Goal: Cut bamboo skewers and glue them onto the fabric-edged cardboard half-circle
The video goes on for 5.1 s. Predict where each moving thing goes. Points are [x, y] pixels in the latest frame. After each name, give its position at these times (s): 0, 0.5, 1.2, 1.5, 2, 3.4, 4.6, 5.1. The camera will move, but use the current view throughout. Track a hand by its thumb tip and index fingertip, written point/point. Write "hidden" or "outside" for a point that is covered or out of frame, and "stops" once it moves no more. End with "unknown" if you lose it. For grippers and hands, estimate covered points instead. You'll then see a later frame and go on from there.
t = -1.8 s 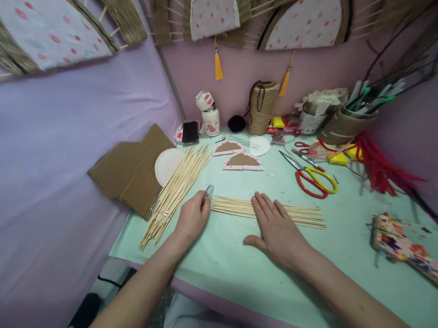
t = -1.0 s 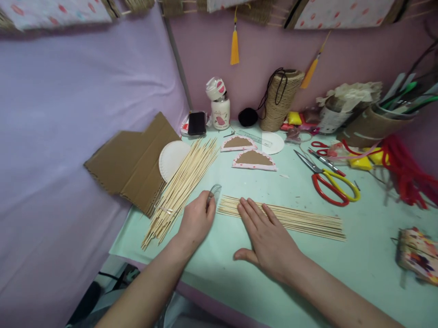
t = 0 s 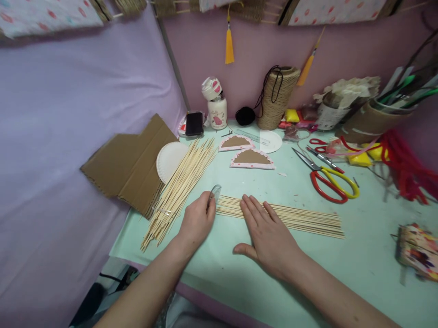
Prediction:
clear plastic protractor: [214, 195] [215, 194] [216, 195] [216, 195] [203, 190] [215, 195] [212, 178] [212, 178]
left hand: [213, 200]/[214, 201] [215, 200]/[215, 201] [217, 200]/[217, 202] [217, 201]/[217, 203] [202, 194]/[204, 195] [214, 201]/[214, 203] [249, 248]/[240, 199] [245, 241]/[240, 198]

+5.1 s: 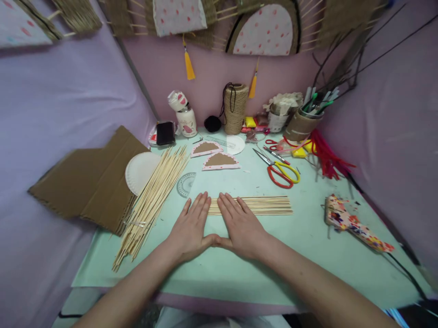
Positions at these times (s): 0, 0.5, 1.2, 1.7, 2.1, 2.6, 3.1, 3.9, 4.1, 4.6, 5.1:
clear plastic protractor: [185, 184] [185, 184] [185, 184] [185, 184] [185, 184] [185, 184] [185, 184] [185, 184] [188, 181] [186, 181] [190, 195]
right hand: [214, 236]/[218, 200] [256, 227]/[264, 192] [258, 212]/[251, 197] [258, 212]/[251, 200] [256, 217]/[253, 193] [251, 231]/[251, 196] [250, 231]/[250, 195] [241, 230]/[239, 198] stops

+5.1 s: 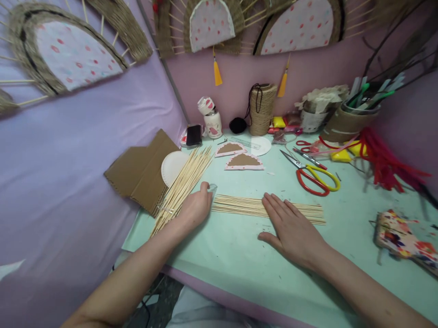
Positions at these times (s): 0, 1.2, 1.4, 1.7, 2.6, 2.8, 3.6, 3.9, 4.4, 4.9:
small bundle of bamboo skewers: [267, 209] [266, 214] [267, 212] [269, 211] [259, 121] [260, 133] [256, 159] [258, 158] [259, 160] [264, 160]
clear plastic protractor: [211, 190] [205, 186] [207, 187] [200, 196] stops
left hand: [211, 193]/[208, 189] [203, 187]/[197, 181] [210, 191]/[201, 178] [238, 219]/[245, 210] [245, 186]/[250, 186] [259, 192]/[258, 199] [256, 199]/[264, 202] [259, 200]/[264, 204] [258, 201]/[267, 205] [266, 205]/[274, 208]
right hand: [259, 231]/[262, 200] [256, 232]/[260, 202] [257, 230]/[263, 201] [257, 229]/[262, 199] [298, 194]/[287, 173] [260, 170]/[249, 145] [238, 179]/[229, 178] [240, 179]/[231, 177] [244, 182]/[233, 180] [246, 184]/[236, 181]

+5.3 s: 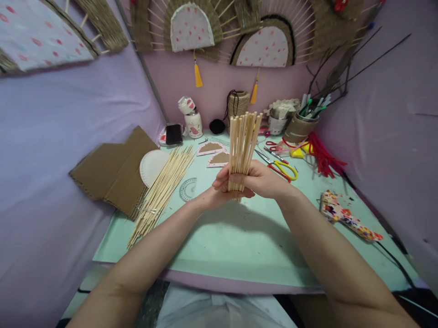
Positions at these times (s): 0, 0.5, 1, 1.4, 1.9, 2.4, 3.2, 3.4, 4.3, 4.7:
small bundle of bamboo skewers: [241, 155] [239, 151] [240, 152] [241, 154] [256, 171] [245, 186] [244, 207] [247, 200] stops
left hand: [245, 194]/[251, 193] [245, 192]/[250, 194] [244, 193]/[251, 196] [245, 193]/[251, 196] [243, 206]/[240, 213] [232, 212]/[229, 216] [222, 223]/[218, 224] [225, 194]/[226, 179] [244, 218]/[235, 189] [245, 220]/[234, 190]
right hand: [227, 177]/[220, 179] [226, 174]/[220, 177] [228, 174]/[223, 179] [229, 175]/[224, 181] [251, 171]/[240, 166] [265, 204]/[258, 198] [265, 201]/[260, 203] [268, 199]/[263, 199] [254, 200]/[259, 199] [257, 201]/[259, 196]

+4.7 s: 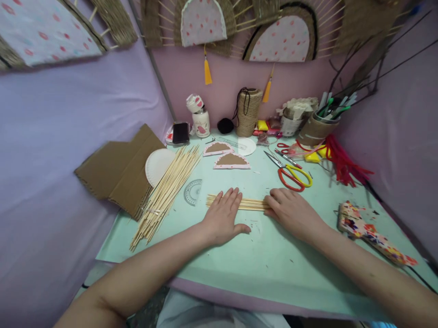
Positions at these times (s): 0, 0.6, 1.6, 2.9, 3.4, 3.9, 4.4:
left hand: [253, 228]/[242, 194] [252, 229]/[242, 192] [249, 225]/[241, 193] [246, 220]/[230, 189] stops
right hand: [267, 208]/[269, 202] [253, 235]/[254, 197] [255, 228]/[256, 194] [259, 224]/[263, 197] [259, 224]/[263, 194] stops

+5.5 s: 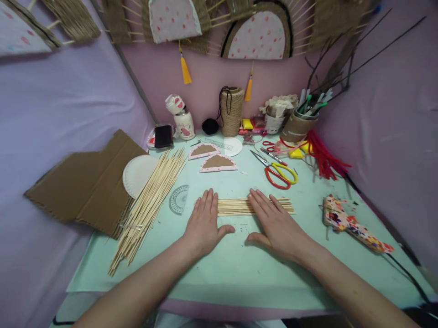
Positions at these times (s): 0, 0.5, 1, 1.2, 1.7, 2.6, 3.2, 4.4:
clear plastic protractor: [178, 200] [178, 200] [178, 199] [179, 199] [183, 194] [190, 198] stops
right hand: [245, 235]/[247, 194] [229, 232]/[230, 196] [229, 237]/[231, 197] [229, 236]/[231, 197] [229, 237]/[230, 198] [228, 236]/[229, 197] [226, 238]/[227, 195] [225, 238]/[227, 197]

